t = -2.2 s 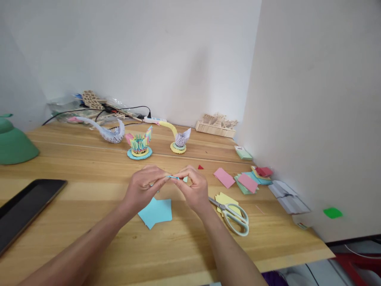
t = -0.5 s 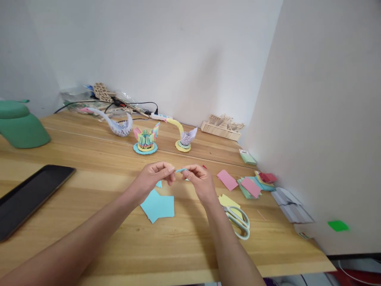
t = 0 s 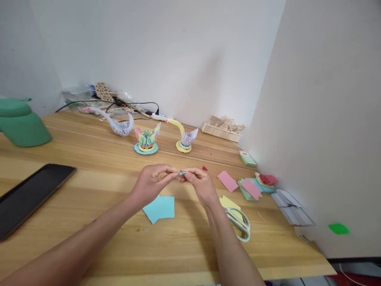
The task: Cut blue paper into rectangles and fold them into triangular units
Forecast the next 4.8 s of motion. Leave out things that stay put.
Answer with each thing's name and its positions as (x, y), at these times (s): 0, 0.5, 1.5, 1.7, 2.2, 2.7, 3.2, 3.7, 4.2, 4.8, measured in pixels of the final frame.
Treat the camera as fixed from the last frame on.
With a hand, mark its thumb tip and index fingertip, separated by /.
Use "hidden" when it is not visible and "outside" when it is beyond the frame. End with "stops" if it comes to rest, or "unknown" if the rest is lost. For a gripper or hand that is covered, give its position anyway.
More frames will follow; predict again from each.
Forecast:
folded blue paper triangle: (182, 173) (181, 174) (179, 174) (177, 174) (182, 173) (180, 182) (180, 188) (176, 188) (171, 185) (175, 182)
left hand: (178, 174)/(180, 177) (177, 175)/(178, 178) (176, 175)/(176, 177) (174, 173)/(175, 175) (178, 172)/(178, 175) (176, 181)/(178, 183) (171, 186)/(178, 188) (169, 185)/(174, 191) (168, 182)/(169, 185) (169, 182)/(172, 184)
right hand: (185, 173)/(181, 171) (183, 174)/(181, 174) (183, 171)/(177, 174) (181, 172)/(176, 172) (186, 170)/(183, 171) (186, 178)/(183, 178) (181, 185)/(179, 182) (177, 182)/(177, 182) (175, 182)/(176, 184) (178, 181)/(179, 181)

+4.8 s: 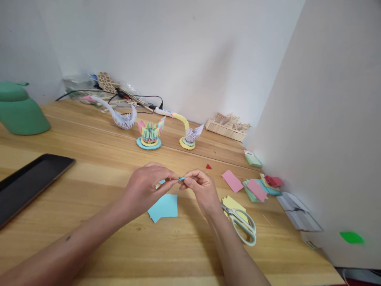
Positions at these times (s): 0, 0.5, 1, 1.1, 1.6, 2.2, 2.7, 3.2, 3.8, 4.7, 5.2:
folded blue paper triangle: (181, 180) (179, 179) (178, 178) (179, 178) (178, 179) (184, 175) (184, 175) (188, 171) stops
folded blue paper triangle: (162, 182) (162, 182) (162, 182) (162, 182) (162, 182) (162, 182) (161, 184) (173, 173) (179, 175) (176, 173) (176, 171)
left hand: (175, 179)/(177, 182) (174, 178)/(175, 180) (175, 178)/(175, 181) (175, 178)/(174, 182) (176, 178)/(176, 186) (168, 168)/(166, 175) (157, 185)/(164, 180) (171, 175)/(170, 170) (170, 176)/(173, 179) (168, 172)/(169, 180) (168, 172)/(169, 176)
right hand: (184, 178)/(184, 178) (180, 182)/(177, 179) (184, 179)/(178, 180) (186, 178)/(179, 178) (182, 181)/(178, 172) (185, 177)/(183, 171) (187, 176)/(185, 170) (191, 174)/(189, 167) (190, 177)/(189, 171) (188, 177)/(187, 171) (189, 176)/(190, 169)

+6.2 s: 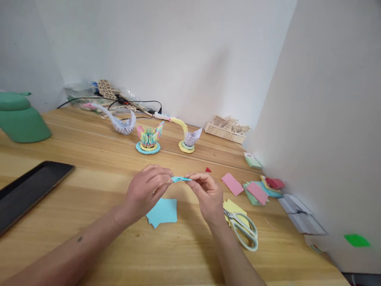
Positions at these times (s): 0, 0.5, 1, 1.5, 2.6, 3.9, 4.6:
left hand: (169, 180)/(171, 184) (170, 179)/(173, 179) (171, 178)/(172, 177) (172, 180)/(174, 180) (170, 180)/(173, 178) (174, 184)/(175, 176) (175, 183)/(179, 182)
right hand: (189, 181)/(190, 178) (189, 183)/(185, 181) (190, 186)/(182, 185) (187, 183)/(183, 180) (191, 175)/(184, 175) (186, 179)/(183, 174) (188, 179)/(185, 177)

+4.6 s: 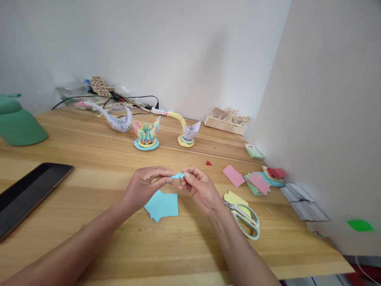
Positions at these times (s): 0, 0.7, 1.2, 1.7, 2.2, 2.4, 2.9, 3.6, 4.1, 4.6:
folded blue paper triangle: (180, 176) (179, 171) (180, 172) (176, 174) (174, 178) (173, 178) (175, 177) (182, 175) (177, 177) (189, 169)
folded blue paper triangle: (174, 177) (172, 172) (172, 175) (167, 173) (167, 177) (166, 177) (163, 175) (173, 182) (175, 189) (170, 175)
left hand: (172, 178)/(177, 177) (173, 175)/(171, 171) (173, 177)/(172, 172) (173, 177)/(173, 172) (170, 180)/(176, 178) (170, 180)/(175, 178) (169, 177)/(171, 175) (173, 176)/(173, 182) (178, 184)/(176, 190) (173, 178)/(176, 173)
right hand: (185, 174)/(183, 172) (188, 171)/(183, 166) (184, 173)/(183, 164) (181, 178)/(175, 176) (180, 181)/(175, 182) (179, 181)/(176, 182) (183, 181)/(180, 183) (184, 177)/(183, 175) (185, 178)/(175, 173) (189, 173)/(187, 167)

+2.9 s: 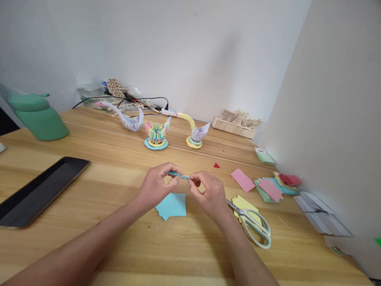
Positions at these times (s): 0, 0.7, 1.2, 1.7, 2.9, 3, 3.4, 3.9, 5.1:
folded blue paper triangle: (185, 176) (192, 175) (188, 177) (199, 170) (191, 174) (191, 174) (188, 175) (191, 174) (192, 174)
folded blue paper triangle: (174, 174) (184, 182) (185, 188) (181, 174) (182, 171) (182, 171) (181, 173) (181, 171) (183, 175)
left hand: (179, 176)/(181, 174) (184, 175)/(183, 181) (188, 183)/(186, 190) (184, 177)/(186, 172) (181, 173)/(189, 166) (179, 172)/(188, 163) (179, 174)/(189, 162) (180, 172)/(184, 157) (183, 181)/(186, 156)
right hand: (193, 181)/(190, 182) (194, 177)/(193, 175) (195, 178)/(185, 173) (200, 173)/(197, 167) (197, 178)/(191, 173) (197, 177)/(192, 174) (195, 179)/(190, 177) (194, 177)/(193, 172) (191, 176)/(189, 167)

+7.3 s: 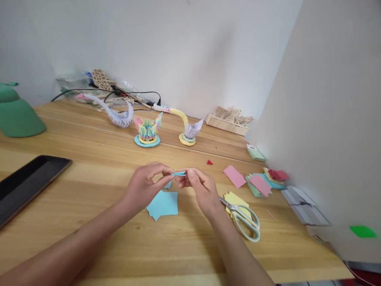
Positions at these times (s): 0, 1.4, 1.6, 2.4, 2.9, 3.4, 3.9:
folded blue paper triangle: (179, 173) (180, 177) (178, 174) (175, 176) (173, 186) (179, 179) (181, 175)
left hand: (172, 176)/(173, 177) (175, 178)/(179, 179) (174, 175)/(175, 180) (175, 173)/(166, 192) (173, 186)/(168, 200) (177, 182)/(176, 181) (176, 178)/(175, 177)
right hand: (187, 172)/(178, 174) (183, 176)/(178, 173) (181, 178)/(178, 170) (183, 179)/(176, 169) (180, 185)/(171, 176) (183, 179)/(178, 179) (185, 176)/(187, 170)

